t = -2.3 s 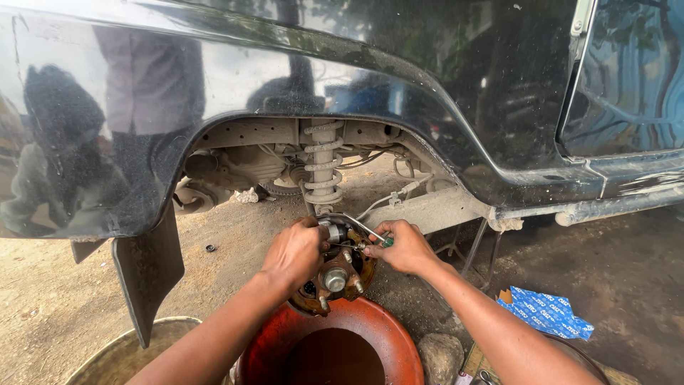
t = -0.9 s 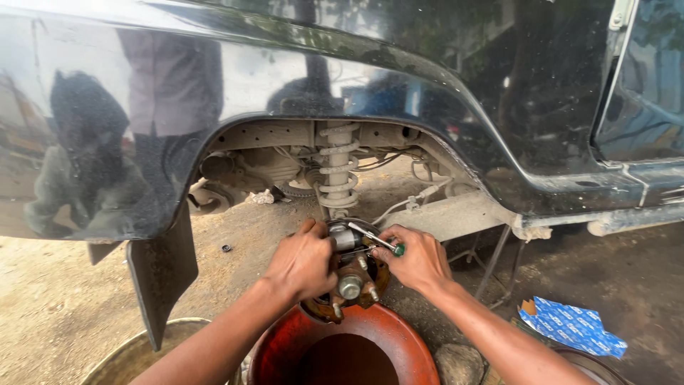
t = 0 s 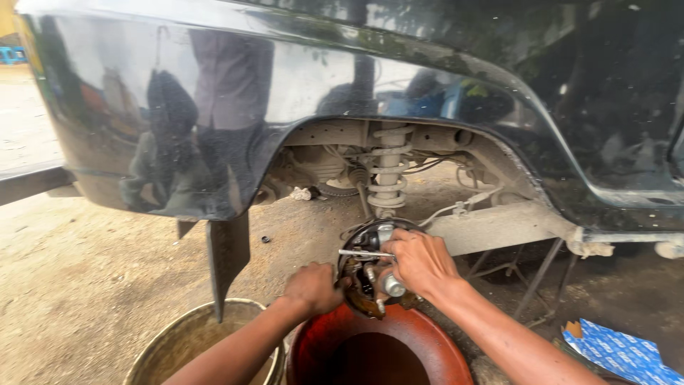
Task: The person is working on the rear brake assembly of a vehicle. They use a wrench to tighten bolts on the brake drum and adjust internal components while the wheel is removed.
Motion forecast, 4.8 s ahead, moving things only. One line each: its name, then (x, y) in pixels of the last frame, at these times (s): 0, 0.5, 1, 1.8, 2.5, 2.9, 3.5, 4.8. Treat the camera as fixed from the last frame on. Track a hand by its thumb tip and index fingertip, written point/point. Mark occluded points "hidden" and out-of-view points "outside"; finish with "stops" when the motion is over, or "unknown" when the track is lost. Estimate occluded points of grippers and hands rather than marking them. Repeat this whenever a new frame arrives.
green-handled screwdriver: (376, 255) (383, 254) (382, 251) (361, 254) (370, 234) (370, 232) (372, 240) (363, 242)
left hand: (349, 280)/(327, 284) (338, 274)/(332, 284) (340, 281)/(338, 289) (344, 278)/(339, 279) (368, 271)/(353, 265) (379, 267)/(375, 264) (376, 255)/(372, 261) (377, 249)/(378, 263)
right hand: (396, 262)/(387, 249) (391, 267)/(388, 254) (386, 259)/(385, 255) (382, 263)/(382, 257) (378, 258)/(377, 253) (377, 255)/(382, 253) (359, 260)/(375, 259) (384, 240)/(395, 236)

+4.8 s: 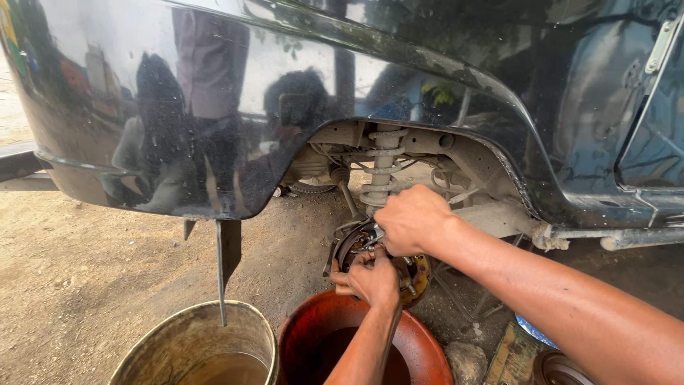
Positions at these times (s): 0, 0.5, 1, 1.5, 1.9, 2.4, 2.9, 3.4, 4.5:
green-handled screwdriver: (378, 237) (373, 237) (388, 248) (384, 250) (386, 257) (375, 256) (364, 258) (347, 268) (374, 262)
left hand: (380, 245)/(380, 258) (382, 247)/(383, 259) (382, 249)/(379, 259) (370, 255)/(364, 280) (368, 256)/(358, 279) (365, 255)/(356, 282) (357, 261)/(348, 280) (333, 264)/(335, 264) (363, 280)/(347, 270)
right hand: (400, 235)/(409, 231) (393, 234)/(400, 227) (399, 254)/(405, 251) (395, 258)/(395, 253) (396, 257)/(397, 252) (386, 272)/(381, 256) (365, 278)/(356, 280) (347, 277)/(341, 275) (377, 257)/(380, 248)

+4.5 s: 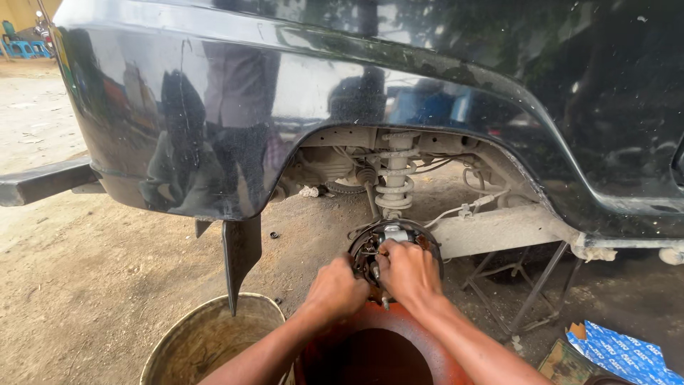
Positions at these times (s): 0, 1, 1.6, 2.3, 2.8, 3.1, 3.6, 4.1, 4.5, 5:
green-handled screwdriver: (378, 265) (364, 266) (367, 266) (371, 267) (372, 266) (370, 273) (379, 264) (372, 274) (362, 268) (371, 274)
left hand: (359, 282)/(348, 272) (382, 293)/(361, 280) (379, 303)/(363, 286) (397, 304)/(381, 280) (392, 303)/(378, 289) (388, 321)/(370, 273) (407, 311)/(399, 307) (394, 322)/(382, 309) (358, 310)/(349, 304) (369, 320)/(370, 296)
right hand: (381, 260)/(385, 251) (370, 252)/(374, 229) stops

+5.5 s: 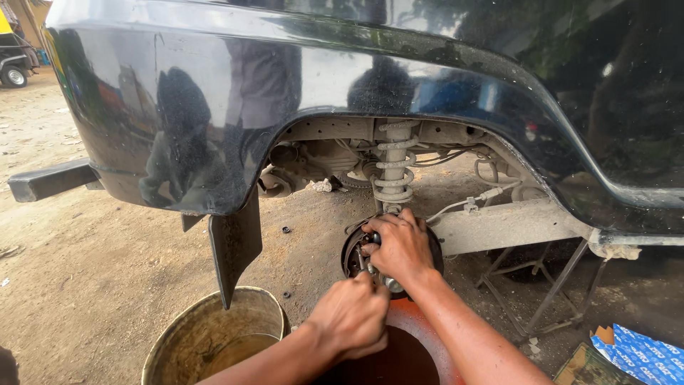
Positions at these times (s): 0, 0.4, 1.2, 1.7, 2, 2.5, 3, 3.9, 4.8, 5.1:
green-handled screwdriver: (364, 272) (361, 266) (352, 277) (348, 280) (340, 263) (337, 264) (337, 264) (350, 288) (315, 274) (339, 291)
left hand: (373, 315)/(369, 301) (378, 316)/(370, 300) (354, 312)/(340, 304) (355, 296)/(358, 287) (343, 276)/(342, 262) (339, 278)/(346, 260) (336, 280)/(345, 256) (358, 305)/(366, 292) (313, 297)/(316, 297) (335, 333)/(337, 321)
right hand: (366, 251)/(369, 229) (367, 250)/(367, 230) (367, 247)/(368, 227) (366, 249)/(370, 228) (366, 248)/(369, 225) (367, 253)/(370, 229) (373, 255)/(371, 226) (370, 249)/(369, 216) stops

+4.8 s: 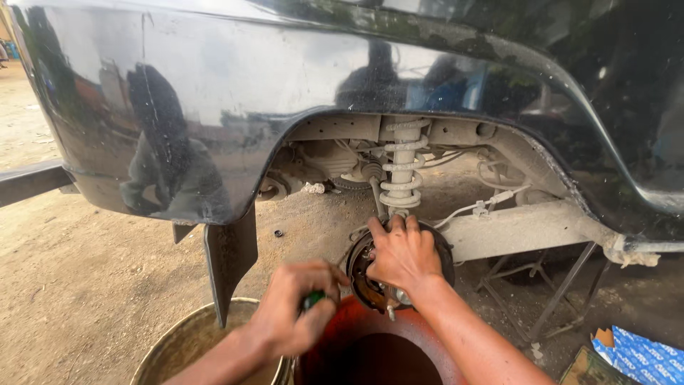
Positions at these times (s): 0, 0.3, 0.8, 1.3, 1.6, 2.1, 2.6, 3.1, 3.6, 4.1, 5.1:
green-handled screwdriver: (324, 284) (348, 301) (362, 298) (365, 306) (373, 302) (407, 288) (402, 292) (392, 288) (388, 293) (378, 285) (374, 284)
left hand: (323, 310)/(326, 309) (346, 347)/(347, 334) (372, 347)/(373, 321) (369, 357)/(378, 319) (368, 358)/(381, 318) (404, 298)/(412, 275) (381, 268)/(348, 240) (379, 270)/(355, 244) (378, 269)/(355, 244) stops
right hand: (377, 259)/(376, 221) (376, 255)/(376, 217) (376, 253)/(381, 217) (375, 256)/(381, 226) (390, 255)/(383, 231) (432, 259)/(409, 300) (400, 299)/(399, 286) (389, 293)/(393, 278) (391, 305)/(392, 275) (385, 308)/(386, 288) (387, 307)/(385, 276)

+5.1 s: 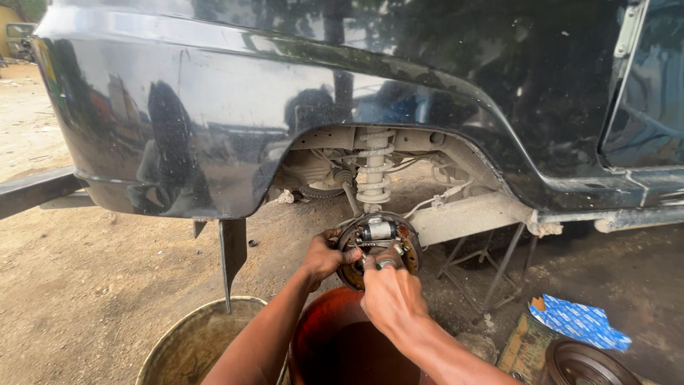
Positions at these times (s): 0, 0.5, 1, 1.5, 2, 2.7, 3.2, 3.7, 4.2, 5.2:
green-handled screwdriver: (366, 263) (365, 261) (360, 261) (364, 262) (364, 261) (365, 262) (361, 260) (371, 254) (428, 244) (433, 239)
left hand: (360, 254)/(340, 233) (362, 253)/(340, 234) (358, 252)/(342, 235) (361, 255)/(342, 234) (360, 254)/(342, 233) (361, 255)/(342, 234) (359, 255)/(345, 234) (359, 255)/(335, 230) (357, 257)/(336, 264) (360, 272)/(332, 272)
right hand: (379, 279)/(374, 257) (378, 278)/(373, 253) (368, 276)/(369, 261) (377, 281)/(372, 260) (377, 283)/(369, 255) (377, 282)/(370, 254) (373, 288)/(370, 256) (382, 269)/(383, 253) (419, 260)/(432, 248) (428, 248)/(433, 248)

